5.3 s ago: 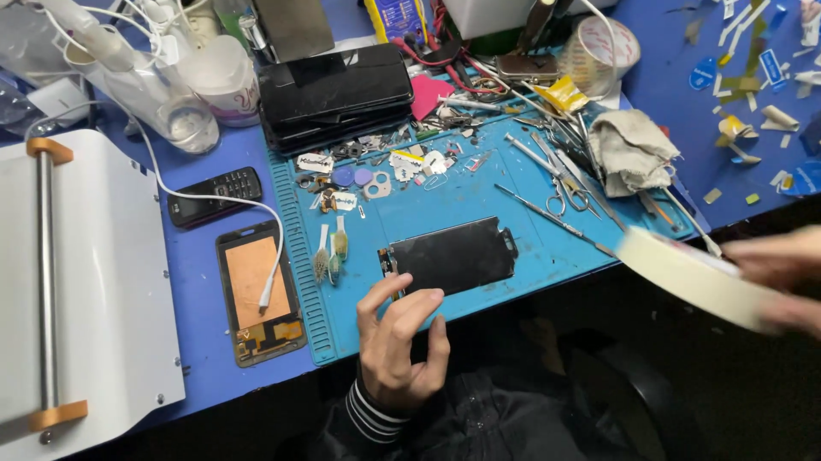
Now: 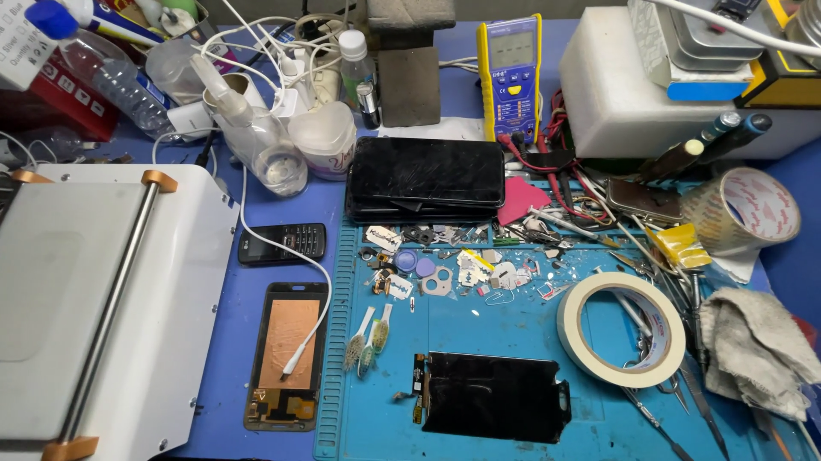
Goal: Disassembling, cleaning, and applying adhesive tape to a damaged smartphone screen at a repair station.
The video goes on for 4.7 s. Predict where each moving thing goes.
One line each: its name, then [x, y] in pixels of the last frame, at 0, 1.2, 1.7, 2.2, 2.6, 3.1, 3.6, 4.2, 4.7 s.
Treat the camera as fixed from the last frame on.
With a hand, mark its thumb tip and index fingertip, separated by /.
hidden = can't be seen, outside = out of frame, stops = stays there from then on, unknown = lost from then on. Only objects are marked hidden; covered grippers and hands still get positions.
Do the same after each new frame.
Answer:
cream masking tape roll: [621, 329] [621, 329] [621, 329] [621, 329] [610, 312] [631, 309] [517, 313] [518, 289] [518, 291]

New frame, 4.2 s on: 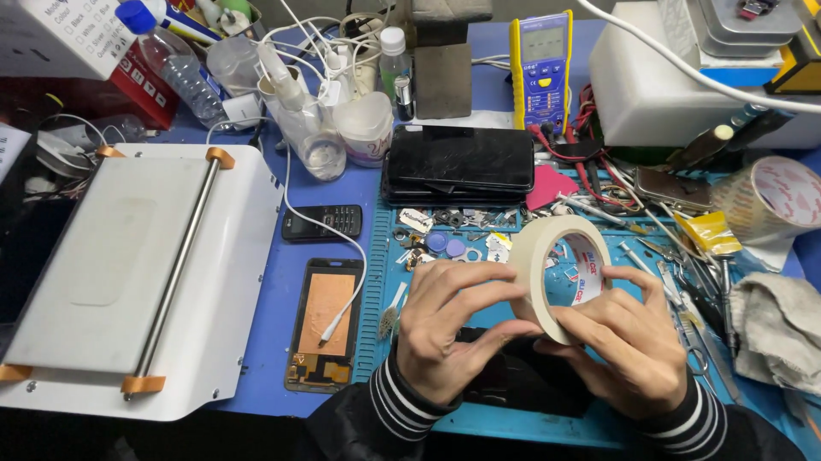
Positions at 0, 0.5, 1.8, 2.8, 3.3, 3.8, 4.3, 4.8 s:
left hand: [537, 330]/[520, 293] [537, 331]/[527, 307] [538, 328]/[531, 295] [535, 329]/[520, 297] [539, 335]/[507, 320] [539, 335]/[520, 301] [542, 338]/[516, 288] [540, 337]/[520, 299]

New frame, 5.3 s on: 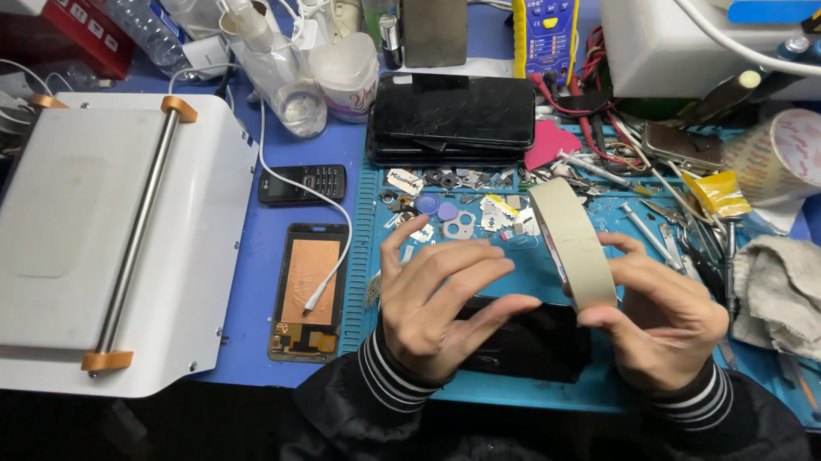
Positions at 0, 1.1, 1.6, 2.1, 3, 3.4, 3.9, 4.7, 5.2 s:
cream masking tape roll: [572, 248] [559, 251] [560, 251] [555, 255] [561, 246] [556, 251] [556, 250] [568, 244] [552, 246]
left hand: [536, 301]/[509, 268] [516, 296]/[506, 286] [517, 295]/[509, 275] [505, 285]/[498, 283] [510, 285]/[511, 270] [509, 294]/[503, 285] [509, 288]/[509, 273] [497, 278]/[492, 268] [504, 277]/[505, 258]
right hand: [575, 318]/[590, 278] [540, 326]/[555, 289] [540, 328]/[555, 291] [539, 330]/[549, 298] [542, 323]/[558, 288] [539, 326]/[553, 294] [540, 326]/[555, 294] [568, 302]/[583, 272] [537, 320]/[557, 282]

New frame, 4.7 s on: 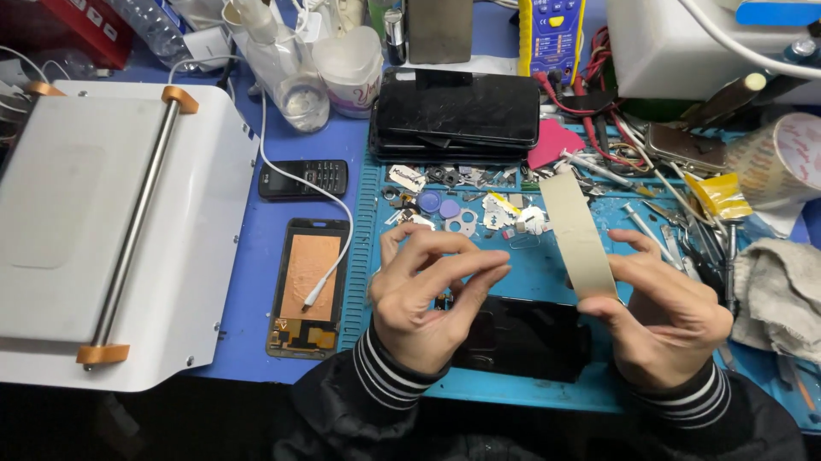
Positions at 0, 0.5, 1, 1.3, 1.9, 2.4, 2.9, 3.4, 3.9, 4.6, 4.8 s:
cream masking tape roll: [577, 242] [562, 242] [558, 252] [561, 246] [565, 245] [582, 246] [592, 252] [587, 259] [602, 267] [586, 300] [586, 315]
left hand: [507, 273]/[503, 263] [514, 272]/[517, 253] [509, 255]/[509, 254] [505, 255]/[501, 252] [517, 270]/[514, 260] [527, 281]/[521, 281] [528, 284]/[521, 286] [527, 294]/[475, 271] [526, 287]/[529, 279] [470, 281]/[462, 283] [455, 297]/[445, 306]
right hand: [576, 300]/[592, 270] [545, 318]/[566, 280] [539, 330]/[557, 292] [537, 317]/[559, 283] [541, 315]/[558, 282] [548, 308]/[570, 273] [547, 308]/[572, 274] [541, 321]/[563, 285] [549, 311]/[574, 284] [595, 334]/[531, 317] [601, 327]/[522, 311]

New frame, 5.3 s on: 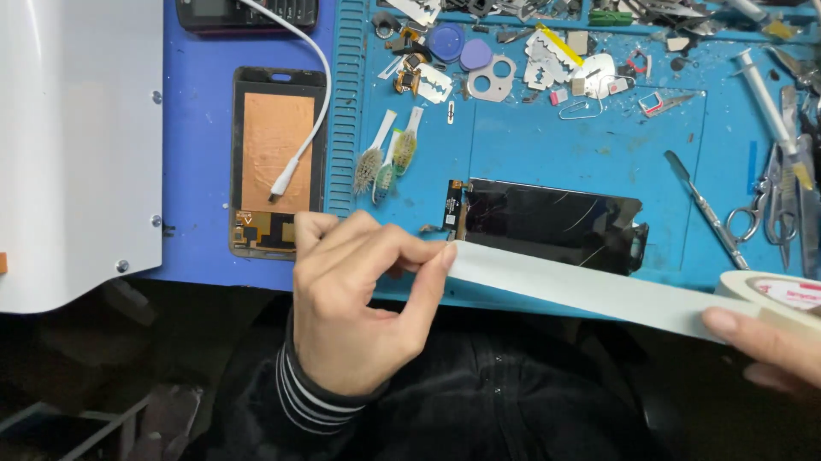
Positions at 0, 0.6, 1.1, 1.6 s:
cream masking tape roll: [731, 239] [749, 241] [744, 233] [733, 238]
left hand: [442, 244]/[431, 264] [462, 199]/[461, 206] [464, 196]/[464, 189] [466, 194]/[463, 191]

